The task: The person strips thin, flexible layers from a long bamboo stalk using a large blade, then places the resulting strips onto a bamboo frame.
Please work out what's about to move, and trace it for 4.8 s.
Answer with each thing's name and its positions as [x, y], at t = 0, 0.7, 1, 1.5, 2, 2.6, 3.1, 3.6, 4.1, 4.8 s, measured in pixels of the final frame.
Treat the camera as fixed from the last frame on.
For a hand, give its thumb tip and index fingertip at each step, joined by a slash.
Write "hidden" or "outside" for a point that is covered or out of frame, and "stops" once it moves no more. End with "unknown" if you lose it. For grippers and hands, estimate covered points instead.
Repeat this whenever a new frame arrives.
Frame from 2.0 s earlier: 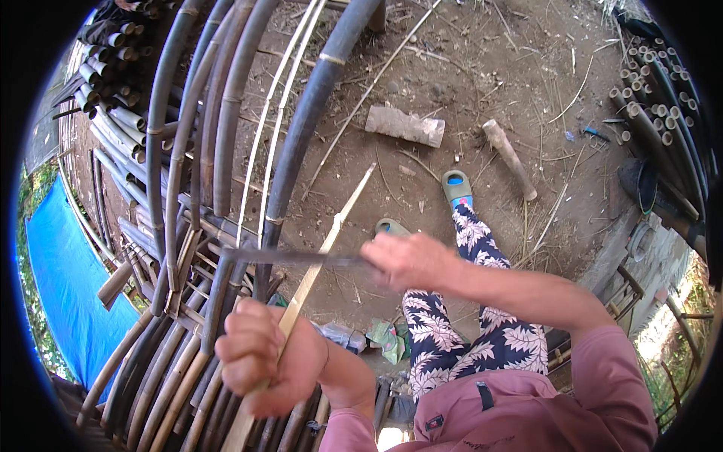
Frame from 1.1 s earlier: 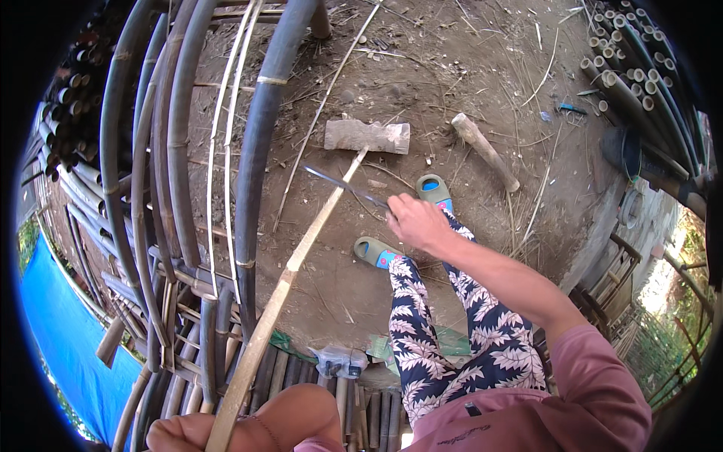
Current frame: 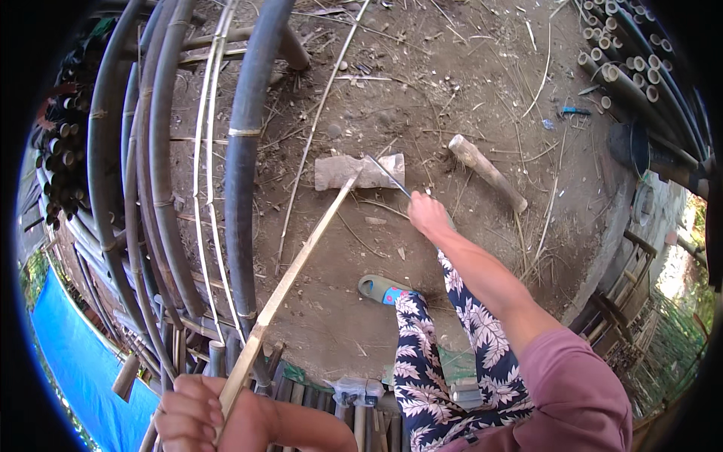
machete with wooden handle: [402, 189] [595, 182] hidden hidden outside hidden hidden hidden hidden hidden
long split bamboo strip: [282, 288] outside outside hidden outside outside outside hidden hidden hidden
right hand: [402, 205]/[407, 200] [541, 246]/[519, 259] unknown

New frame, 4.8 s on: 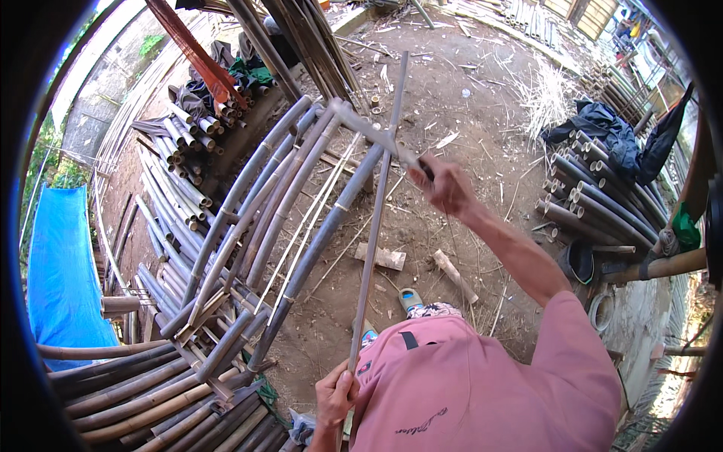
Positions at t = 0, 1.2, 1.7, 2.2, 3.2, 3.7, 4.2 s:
machete with wooden handle: [401, 154] [427, 100] [353, 234] [364, 190] [426, 145] [346, 249] [393, 152]
long split bamboo strip: [371, 251] [378, 272] [331, 241] [351, 261] [333, 267] [336, 241] [371, 257]
left hand: [348, 374]/[355, 359] [341, 426]/[352, 415] [321, 287]/[336, 273] [339, 314]/[350, 295] [337, 370]/[345, 358] [339, 295]/[348, 280] [356, 384]/[364, 366]
right hand: [408, 180]/[419, 177] [431, 111]/[438, 114] [359, 249]/[377, 234] [370, 207]/[389, 203] [415, 144]/[426, 155] [354, 260]/[375, 243] [399, 173]/[416, 176]

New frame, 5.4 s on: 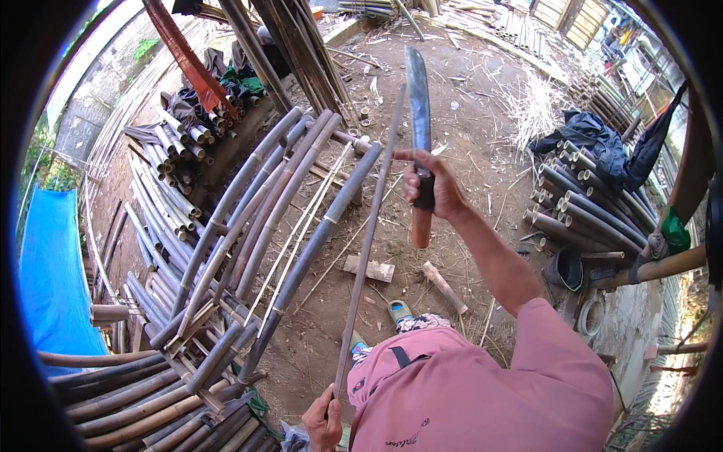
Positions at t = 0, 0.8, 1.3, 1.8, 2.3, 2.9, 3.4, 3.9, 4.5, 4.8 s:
machete with wooden handle: [421, 147] [383, 189] [347, 279] [379, 208] [351, 278] [350, 281] [391, 165] [420, 132] [348, 273] [354, 269]
long split bamboo strip: [364, 260] [356, 283] [246, 327] [358, 262] [335, 270] [340, 275] [365, 270] [369, 288] [339, 250] [340, 252]
left hand: [335, 401]/[329, 386] [339, 384]/[347, 378] [255, 314]/[249, 307] [363, 329]/[347, 311] [344, 316]/[343, 303] [348, 337]/[344, 321] [354, 397]/[351, 384] [340, 418]/[338, 411] [336, 296]/[340, 279] [341, 306]/[341, 287]
right hand: [419, 154]/[398, 161] [376, 218]/[382, 229] [340, 299]/[344, 300] [358, 227]/[365, 240] [356, 289]/[371, 272] [355, 293]/[369, 273] [391, 174]/[412, 173] [413, 148]/[428, 148] [360, 280]/[374, 264] [360, 272]/[375, 259]

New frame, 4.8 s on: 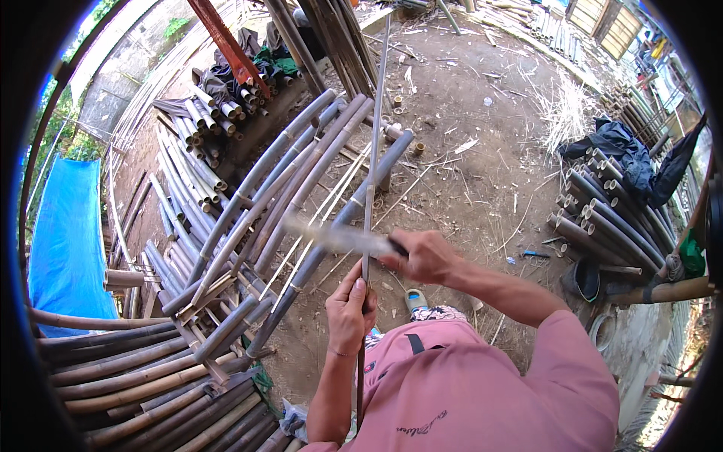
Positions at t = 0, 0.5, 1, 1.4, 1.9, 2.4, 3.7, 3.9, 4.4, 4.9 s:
machete with wooden handle: [378, 245] [416, 161] [465, 116] [484, 82] [375, 227] [372, 217] [404, 191] [492, 100] [360, 252] [372, 207]
long split bamboo strip: [367, 226] [389, 242] [402, 247] [416, 250] [355, 228] [369, 250] [378, 280] [406, 274] [353, 232] [365, 250]
left hand: [361, 280]/[364, 262] [370, 327]/[372, 306] [345, 399]/[350, 383] [340, 415]/[348, 400] [341, 294]/[355, 277] [356, 308]/[367, 287] [337, 405]/[353, 390] [343, 431]/[363, 419] [349, 269]/[357, 256] [360, 302]/[367, 288]
right hand: [385, 249]/[400, 238] [418, 180]/[433, 181] [461, 129]/[474, 137] [482, 93]/[495, 104] [386, 233]/[394, 222] [375, 246]/[397, 229] [422, 173]/[426, 171] [489, 104]/[504, 121] [365, 270]/[385, 250] [377, 224]/[395, 220]

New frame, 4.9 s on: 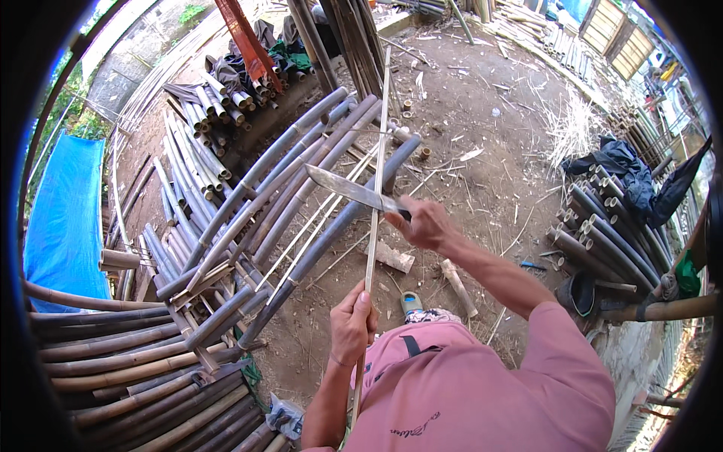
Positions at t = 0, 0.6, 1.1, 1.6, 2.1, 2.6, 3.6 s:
machete with wooden handle: [382, 202] [442, 126] [393, 164] [389, 194] [376, 176] [332, 248] [372, 170]
long split bamboo strip: [373, 243] [400, 257] [382, 258] [377, 287] [342, 302] [156, 302] [299, 211]
left hand: [365, 295]/[372, 281] [361, 393]/[368, 378] [372, 299]/[379, 282] [380, 322]/[380, 307] [335, 355]/[338, 339] [178, 293]/[175, 286] [206, 252]/[214, 252]
right hand: [385, 219]/[403, 217] [442, 137]/[451, 148] [381, 183]/[384, 196] [401, 205]/[415, 200] [380, 188]/[398, 185] [321, 253]/[331, 263] [366, 171]/[367, 174]

